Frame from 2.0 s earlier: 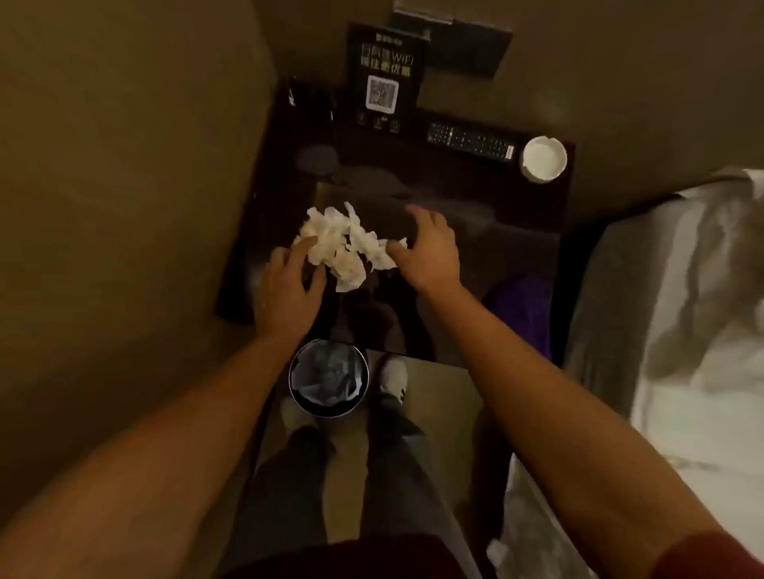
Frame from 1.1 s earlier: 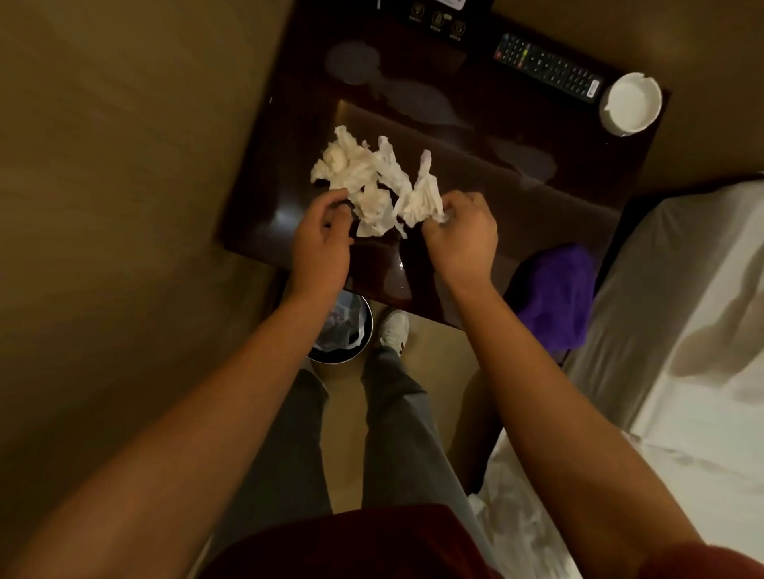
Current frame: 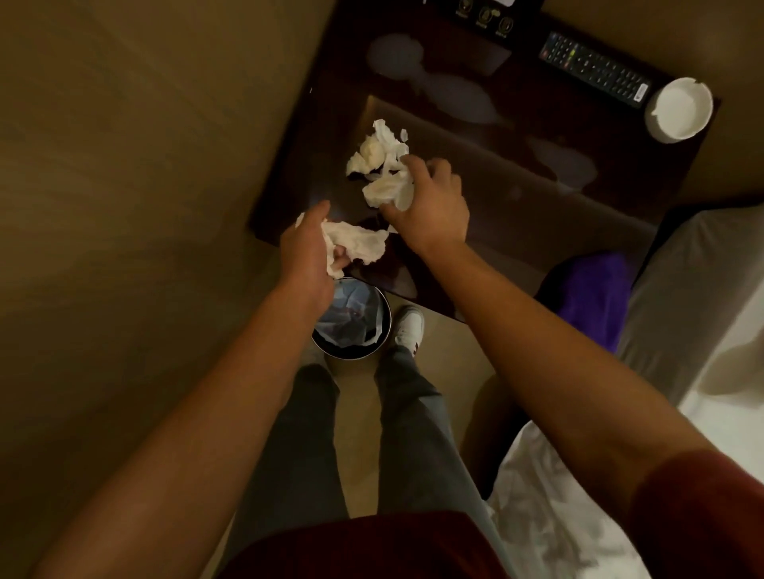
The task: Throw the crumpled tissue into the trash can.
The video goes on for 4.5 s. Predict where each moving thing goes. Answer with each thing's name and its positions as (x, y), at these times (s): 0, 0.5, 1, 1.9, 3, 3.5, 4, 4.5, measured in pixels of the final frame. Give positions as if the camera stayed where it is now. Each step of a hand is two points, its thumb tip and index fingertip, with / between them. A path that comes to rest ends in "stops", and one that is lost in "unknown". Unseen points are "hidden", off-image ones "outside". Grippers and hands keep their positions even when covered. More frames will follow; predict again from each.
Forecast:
crumpled white tissue: (350, 244) (342, 234) (353, 216) (325, 244) (330, 240) (326, 261) (328, 307) (329, 334)
crumpled white tissue: (377, 150) (377, 150) (377, 150) (366, 160) (389, 165) (402, 210) (401, 284) (368, 335)
left hand: (330, 209)/(332, 224) (328, 199)/(339, 207) (352, 199)/(355, 193) (318, 223)/(315, 206) (321, 225)/(325, 216) (316, 238)/(325, 234) (317, 291)/(324, 286) (324, 316)/(328, 316)
right hand: (383, 206)/(406, 161) (418, 209)/(421, 193) (360, 235)/(361, 185) (379, 174)/(371, 143) (380, 173)/(405, 156) (400, 219)/(413, 203) (404, 299)/(399, 281) (371, 330)/(368, 336)

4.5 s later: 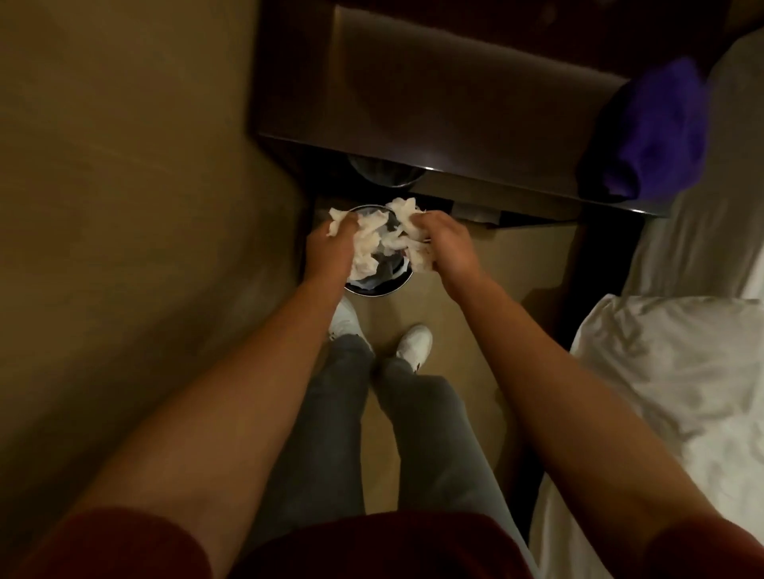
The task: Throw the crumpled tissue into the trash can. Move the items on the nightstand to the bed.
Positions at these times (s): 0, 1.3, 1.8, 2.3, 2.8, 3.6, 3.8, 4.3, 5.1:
crumpled white tissue: (409, 230) (375, 247) (379, 241) (379, 241) (379, 241) (379, 241) (379, 241) hidden hidden
left hand: (356, 218)/(358, 222) (344, 233)/(342, 238) (351, 227)/(352, 235) (361, 217)/(359, 225) (409, 168)/(386, 172) outside outside outside outside
right hand: (414, 220)/(411, 226) (386, 235)/(375, 247) (387, 234)/(380, 244) (422, 227)/(412, 237) (495, 210)/(474, 214) outside outside outside outside

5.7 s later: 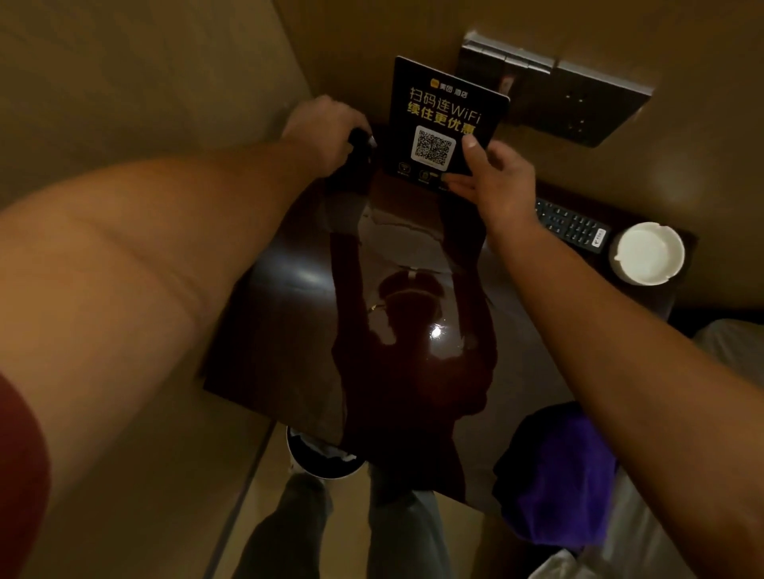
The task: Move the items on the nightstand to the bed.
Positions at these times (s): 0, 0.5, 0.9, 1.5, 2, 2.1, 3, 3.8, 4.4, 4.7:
black WiFi QR code sign: (442, 130) (446, 126) (457, 157) (500, 326) outside outside outside outside outside outside
small dark acrylic card stand: (356, 143) (342, 150) (345, 175) (393, 272) (566, 473) (608, 522) outside outside outside outside
left hand: (347, 143)/(365, 130) (323, 151)/(349, 135) (335, 188)/(353, 166) (388, 291)/(417, 269) (574, 513)/(596, 503) (615, 567)/(640, 555) outside outside outside outside
right hand: (471, 143)/(465, 143) (480, 144)/(470, 146) (488, 177)/(480, 180) (532, 371)/(520, 369) outside outside outside outside outside outside

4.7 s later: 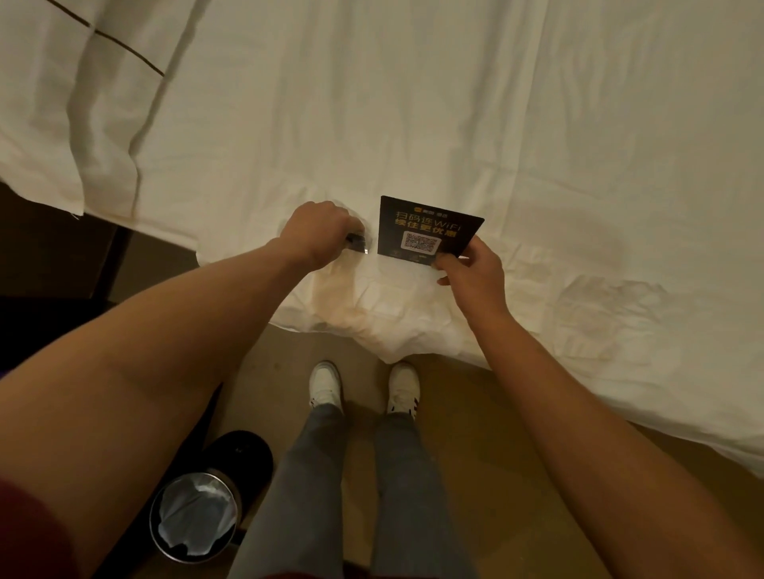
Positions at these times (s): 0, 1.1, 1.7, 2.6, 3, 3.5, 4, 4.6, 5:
black WiFi QR code sign: (425, 233) (406, 235) stops
small dark acrylic card stand: (355, 241) (349, 247) (334, 242) stops
left hand: (353, 237)/(362, 231) (340, 246)/(357, 219) (325, 262)/(335, 219) (178, 399)/(129, 366) (17, 489)/outside outside outside outside outside
right hand: (442, 251)/(443, 236) (428, 263)/(435, 241) (433, 261)/(468, 225) (217, 383)/(223, 310) (25, 488)/outside outside outside outside outside

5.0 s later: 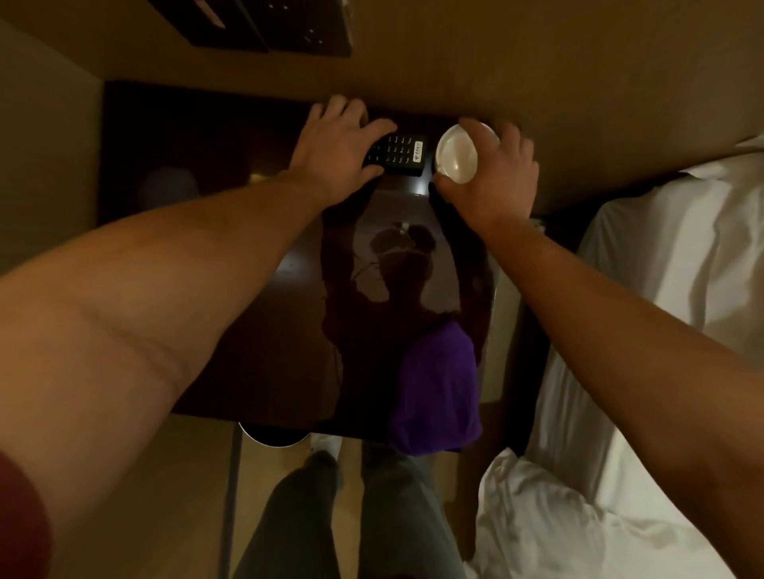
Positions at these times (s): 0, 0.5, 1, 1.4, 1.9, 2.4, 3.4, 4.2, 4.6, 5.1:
black remote control: (382, 148) (376, 166) (357, 224) (339, 306) (438, 453) outside outside outside outside outside
white round ashtray: (466, 153) (468, 163) (478, 251) (452, 351) (537, 546) outside outside outside outside outside
left hand: (379, 168)/(386, 118) (377, 186)/(383, 137) (358, 253)/(359, 202) (340, 340)/(344, 289) (433, 496)/(453, 451) outside outside outside outside outside
right hand: (437, 177)/(468, 120) (436, 186)/(489, 141) (439, 269)/(502, 242) (409, 374)/(480, 347) (494, 573)/(573, 551) outside outside outside outside outside

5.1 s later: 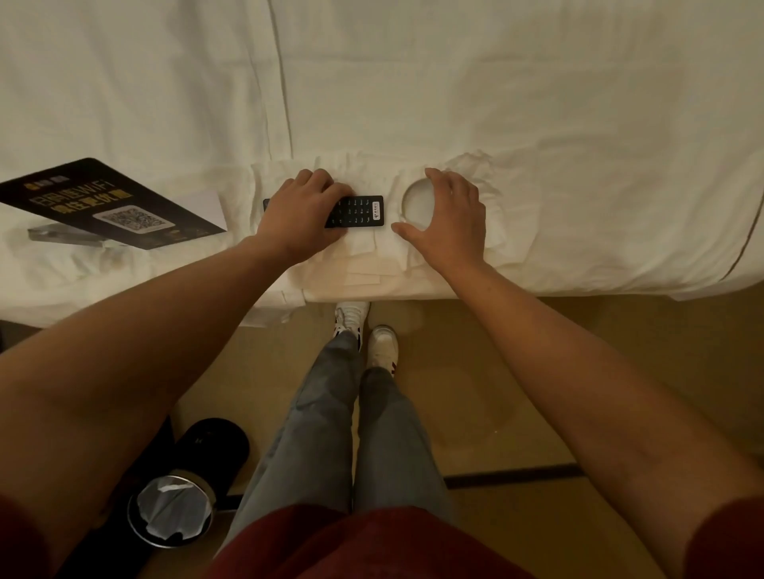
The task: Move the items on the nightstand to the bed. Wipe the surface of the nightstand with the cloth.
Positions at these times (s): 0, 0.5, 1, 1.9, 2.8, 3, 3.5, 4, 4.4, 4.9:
left hand: (343, 229)/(345, 192) (340, 240)/(333, 190) (283, 305)/(256, 259) outside outside outside outside outside outside outside
right hand: (395, 224)/(431, 172) (411, 213)/(440, 173) (344, 285)/(363, 235) outside outside outside outside outside outside outside

